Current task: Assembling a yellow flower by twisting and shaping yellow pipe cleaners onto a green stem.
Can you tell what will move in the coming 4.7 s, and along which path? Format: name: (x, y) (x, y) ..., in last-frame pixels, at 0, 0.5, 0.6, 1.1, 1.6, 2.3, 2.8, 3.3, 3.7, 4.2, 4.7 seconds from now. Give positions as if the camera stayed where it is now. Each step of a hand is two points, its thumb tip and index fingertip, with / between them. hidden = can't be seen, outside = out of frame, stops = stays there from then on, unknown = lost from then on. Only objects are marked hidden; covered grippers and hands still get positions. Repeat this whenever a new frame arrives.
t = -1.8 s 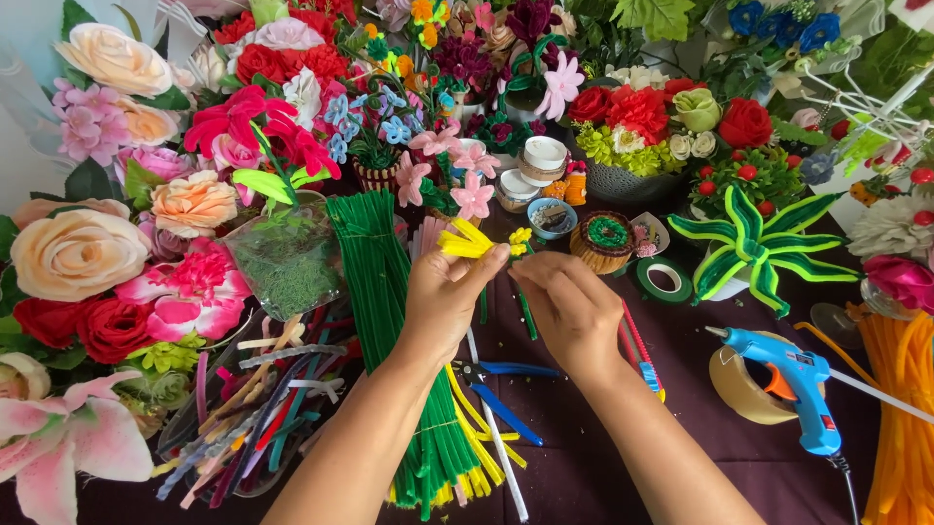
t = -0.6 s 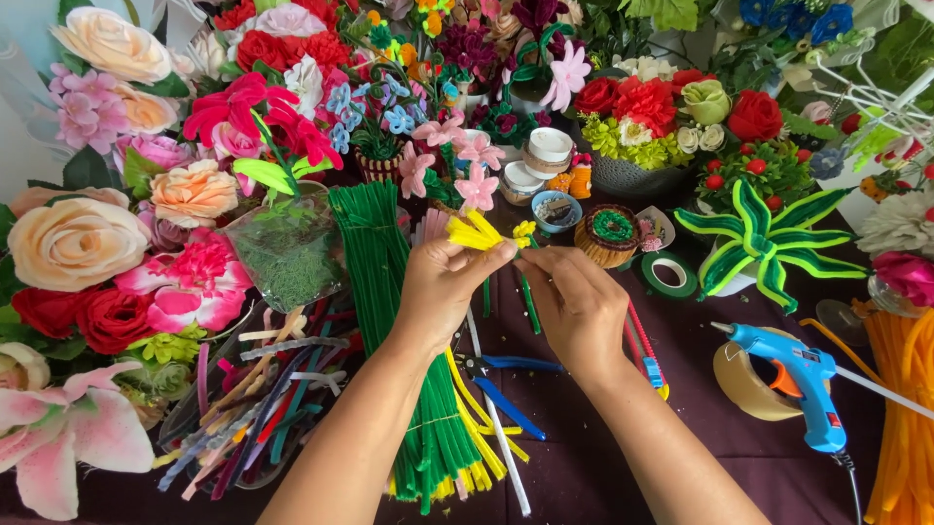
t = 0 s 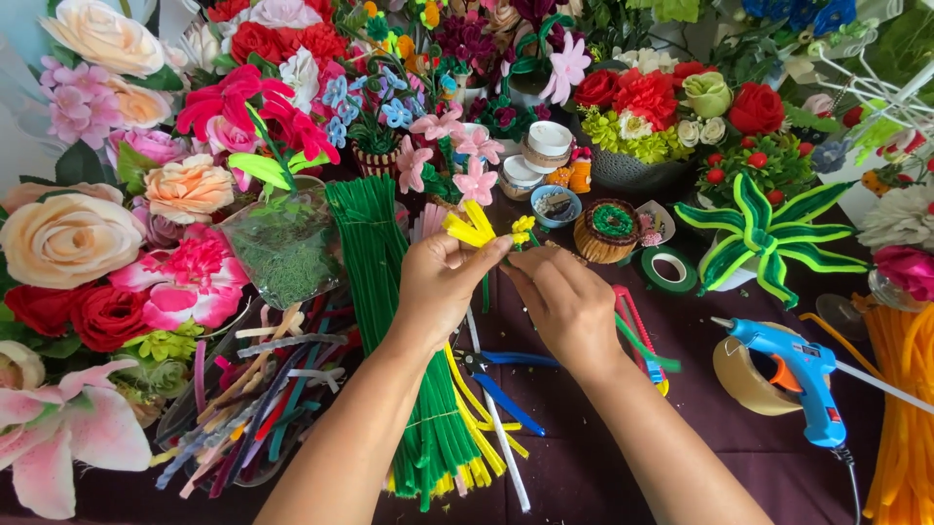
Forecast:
yellow pipe cleaner flower with long green stem: (480, 233) (484, 234) (486, 234) (508, 226) (458, 197) (571, 234) (555, 248) (553, 246) (546, 244) (570, 266) (552, 245)
left hand: (510, 238)/(508, 241) (511, 246)/(511, 231) (513, 250)/(513, 232) (520, 242)/(521, 245) (473, 223)/(479, 219) (580, 258)/(577, 265) (558, 263)/(559, 271) (550, 261)/(551, 265) (549, 256)/(547, 266) (567, 276)/(563, 278) (547, 266)/(550, 268)
right hand: (510, 260)/(509, 255) (519, 261)/(515, 267) (521, 267)/(514, 270) (511, 260)/(507, 263) (528, 370)/(520, 356) (581, 212)/(583, 200) (576, 239)/(591, 218) (559, 236)/(554, 227) (555, 242)/(556, 233) (559, 248)/(553, 246) (564, 247)/(567, 232)

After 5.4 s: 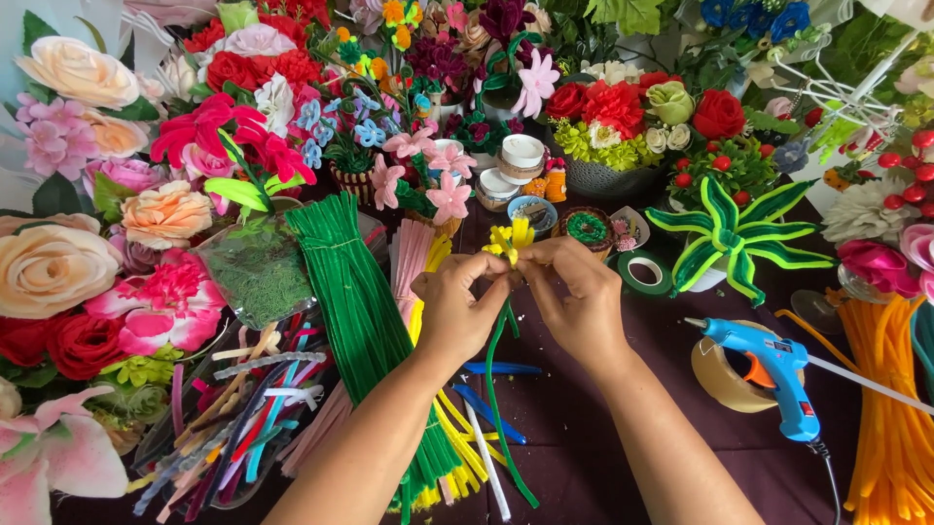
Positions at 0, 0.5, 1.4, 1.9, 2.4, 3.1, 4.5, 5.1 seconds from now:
yellow pipe cleaner flower with long green stem: (515, 251) (518, 245) (496, 250) (510, 260) (492, 248) stops
left hand: (512, 275)/(513, 276) (524, 275)/(518, 265) (495, 250)/(494, 236) (511, 265)/(512, 259) (481, 242)/(481, 232) (497, 247)/(493, 248) (506, 257)/(504, 261) (502, 250)/(499, 248)
right hand: (521, 259)/(522, 259) (532, 255)/(526, 248) (509, 264)/(516, 255) (521, 250)/(523, 246) (524, 249)/(523, 249) (520, 254)/(525, 239) (535, 250)/(545, 228) (514, 260)/(518, 246)

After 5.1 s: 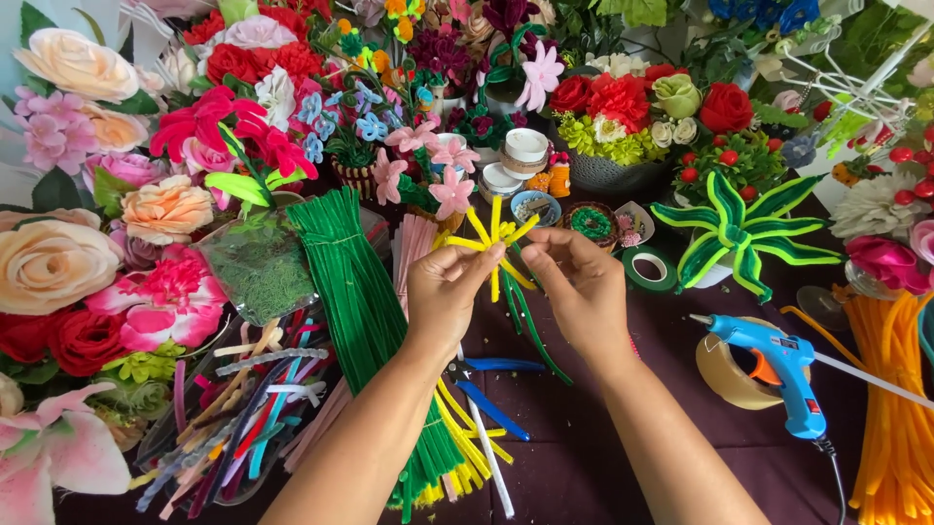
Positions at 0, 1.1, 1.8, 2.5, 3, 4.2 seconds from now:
yellow pipe cleaner flower with long green stem: (495, 248) (503, 252) (489, 241) (490, 244) (521, 270) (522, 266)
left hand: (506, 247)/(502, 244) (511, 248)/(508, 243) (497, 246)/(493, 241) (499, 243)/(495, 237) (526, 268)/(527, 264) (528, 264)/(531, 267)
right hand: (518, 256)/(522, 242) (516, 260)/(506, 264) (518, 256)/(539, 253) (543, 243)/(537, 248) (557, 252)/(541, 254) (530, 267)/(534, 270)

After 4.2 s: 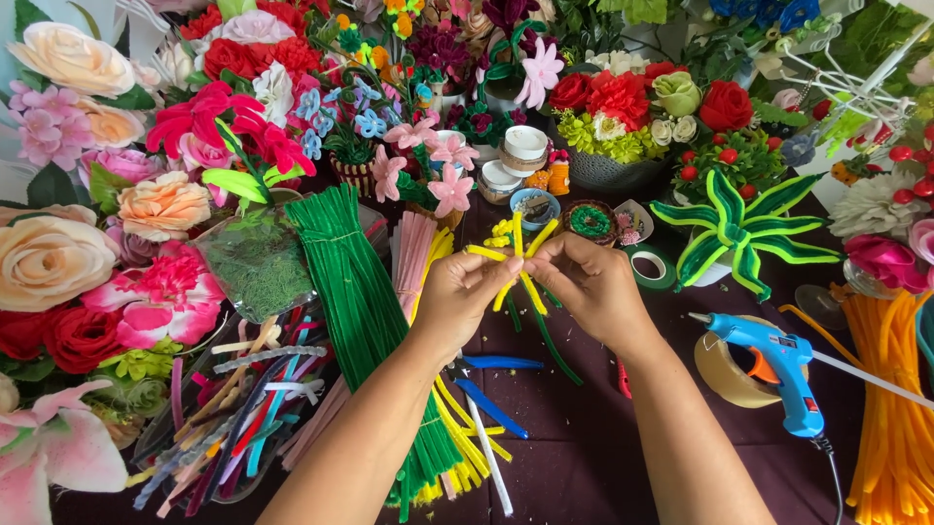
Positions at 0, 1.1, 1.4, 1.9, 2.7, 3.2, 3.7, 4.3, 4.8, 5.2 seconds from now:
left hand: (526, 261)/(529, 263) (519, 258)/(520, 251) (521, 265)/(520, 257) (511, 264)/(512, 260) (519, 265)/(522, 261) (519, 271)/(522, 267) (523, 267)/(524, 259) (515, 258)/(515, 252) (513, 256)/(511, 243) (517, 260)/(519, 252)
right hand: (528, 264)/(532, 267) (529, 258)/(526, 250) (532, 260)/(535, 278) (531, 259)/(520, 258) (541, 267)/(524, 267) (543, 264)/(521, 269) (533, 259)/(527, 263) (529, 254)/(527, 259) (532, 246)/(526, 255) (555, 239)/(536, 233)

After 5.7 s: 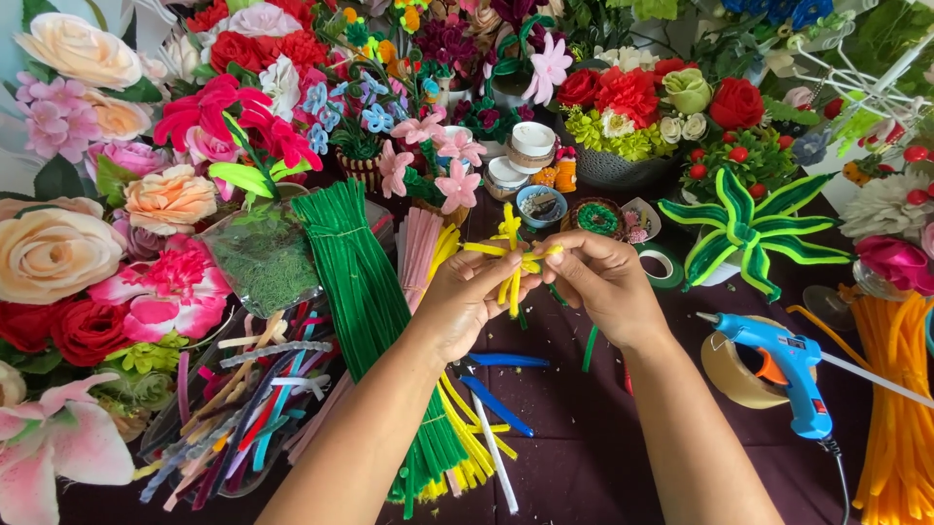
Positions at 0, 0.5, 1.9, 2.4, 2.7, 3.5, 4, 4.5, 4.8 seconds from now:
left hand: (525, 254)/(529, 247) (524, 261)/(525, 248) (531, 268)/(537, 274) (518, 260)/(520, 264) (520, 260)/(520, 260) (515, 268)/(520, 259) (521, 268)/(525, 259) (529, 267)/(526, 258) (515, 259)/(513, 253)
right hand: (548, 253)/(538, 253) (550, 260)/(536, 259) (528, 277)/(533, 270) (533, 257)/(532, 257) (532, 256)/(526, 264) (545, 269)/(524, 267) (537, 260)/(530, 264) stops

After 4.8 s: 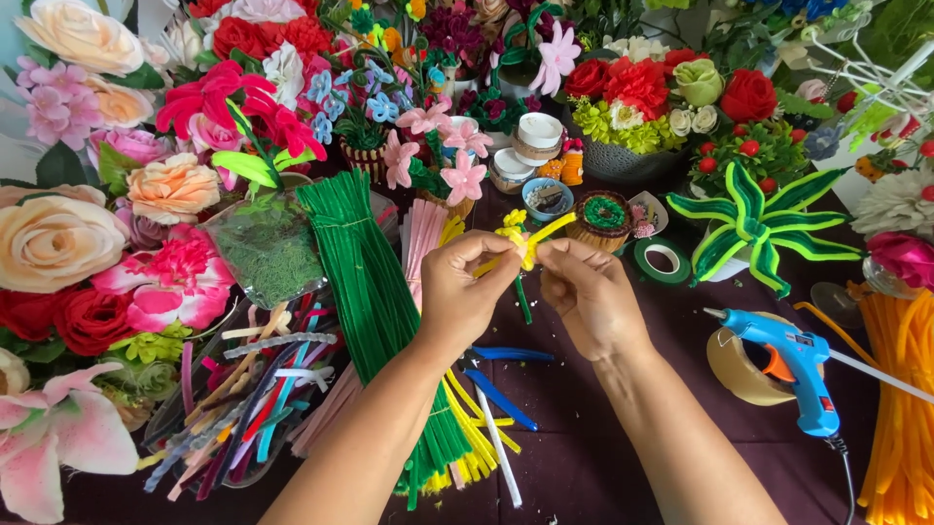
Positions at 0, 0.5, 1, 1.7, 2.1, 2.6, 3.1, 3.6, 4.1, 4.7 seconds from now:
left hand: (521, 253)/(519, 246) (516, 244)/(518, 229) (530, 252)/(526, 223) (524, 246)/(526, 236) (529, 246)/(531, 245) (524, 241)/(530, 245) (528, 246)/(534, 248) (537, 264)/(535, 254) (532, 272)/(533, 259) (531, 267)/(530, 249)
right hand: (540, 254)/(531, 258) (547, 239)/(542, 231) (556, 240)/(553, 224) (531, 259)/(522, 249) (548, 269)/(536, 268) (535, 272)/(540, 269) (537, 276)/(540, 270) (537, 276)/(537, 266) (537, 254)/(534, 248) (539, 257)/(538, 269)

